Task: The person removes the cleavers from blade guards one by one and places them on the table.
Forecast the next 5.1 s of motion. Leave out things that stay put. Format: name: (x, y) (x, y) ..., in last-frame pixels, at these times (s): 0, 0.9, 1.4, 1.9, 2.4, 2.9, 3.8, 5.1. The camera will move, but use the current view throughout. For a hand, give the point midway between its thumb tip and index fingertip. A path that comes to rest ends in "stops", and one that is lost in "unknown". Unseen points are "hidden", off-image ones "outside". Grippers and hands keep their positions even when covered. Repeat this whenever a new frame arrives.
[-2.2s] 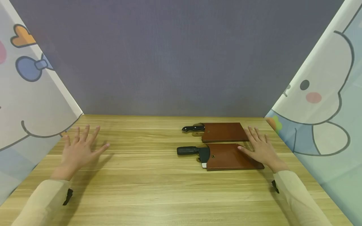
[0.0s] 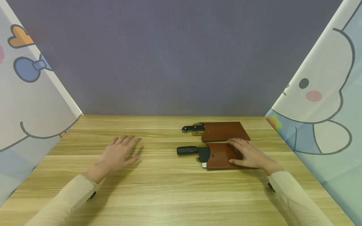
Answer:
left hand: (137, 150) (155, 154) (164, 155) (171, 153) (179, 149) (187, 150) (192, 153) (192, 153)
right hand: (230, 153) (225, 158) (223, 159) unknown

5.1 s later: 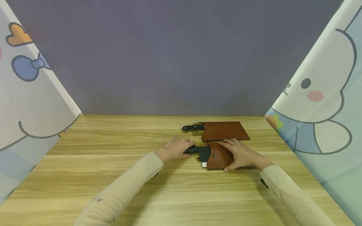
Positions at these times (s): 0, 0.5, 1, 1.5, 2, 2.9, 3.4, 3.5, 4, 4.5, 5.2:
black-bladed cleaver: (205, 153) (203, 151) (203, 151) (203, 151) (202, 150) (202, 150) (201, 150) (201, 150) (200, 150) (197, 150) (193, 151)
left hand: (192, 153) (192, 152) (191, 150) (192, 151) (192, 149) (190, 149) (189, 149) (189, 149) (189, 149) (186, 149) (182, 149)

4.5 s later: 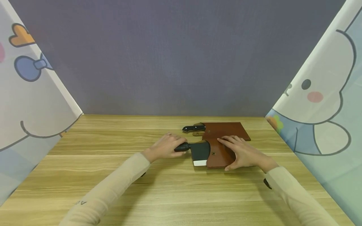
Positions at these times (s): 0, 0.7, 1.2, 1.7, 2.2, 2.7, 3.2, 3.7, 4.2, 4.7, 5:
black-bladed cleaver: (197, 151) (194, 151) (191, 152) (187, 153) (184, 153) (180, 153) (177, 153) (173, 153) (168, 154) (162, 156) (158, 157)
brown leather blade guard: (232, 153) (234, 153) (234, 153) (235, 153) (236, 153) (238, 153) stops
left hand: (186, 149) (182, 150) (179, 150) (175, 150) (171, 151) (167, 151) (163, 151) (160, 151) (154, 152) (147, 155) (143, 156)

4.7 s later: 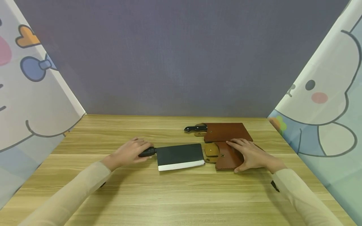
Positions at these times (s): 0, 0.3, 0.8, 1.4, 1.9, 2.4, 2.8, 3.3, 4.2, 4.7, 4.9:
black-bladed cleaver: (163, 156) (160, 157) (159, 156) (156, 156) (155, 157) (155, 157) (156, 158) (159, 158) stops
left hand: (149, 154) (145, 155) (142, 156) (140, 157) (139, 157) (140, 158) (140, 158) (141, 158) (151, 151) (163, 145) (167, 143)
right hand: (232, 159) (231, 160) (228, 160) (227, 161) (226, 161) (226, 161) (226, 161) (226, 161) (225, 151) (224, 143) (224, 141)

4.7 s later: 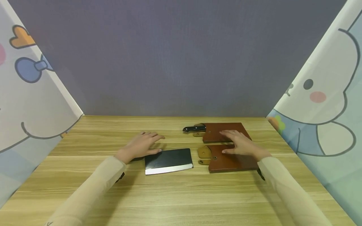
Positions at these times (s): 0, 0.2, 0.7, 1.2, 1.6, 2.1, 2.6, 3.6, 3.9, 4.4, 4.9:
left hand: (161, 146) (165, 143) (175, 137) (180, 131) (183, 130) (186, 130) (189, 131) stops
right hand: (222, 144) (222, 141) (223, 136) (222, 133) (221, 133) (222, 134) (221, 135) (218, 133) stops

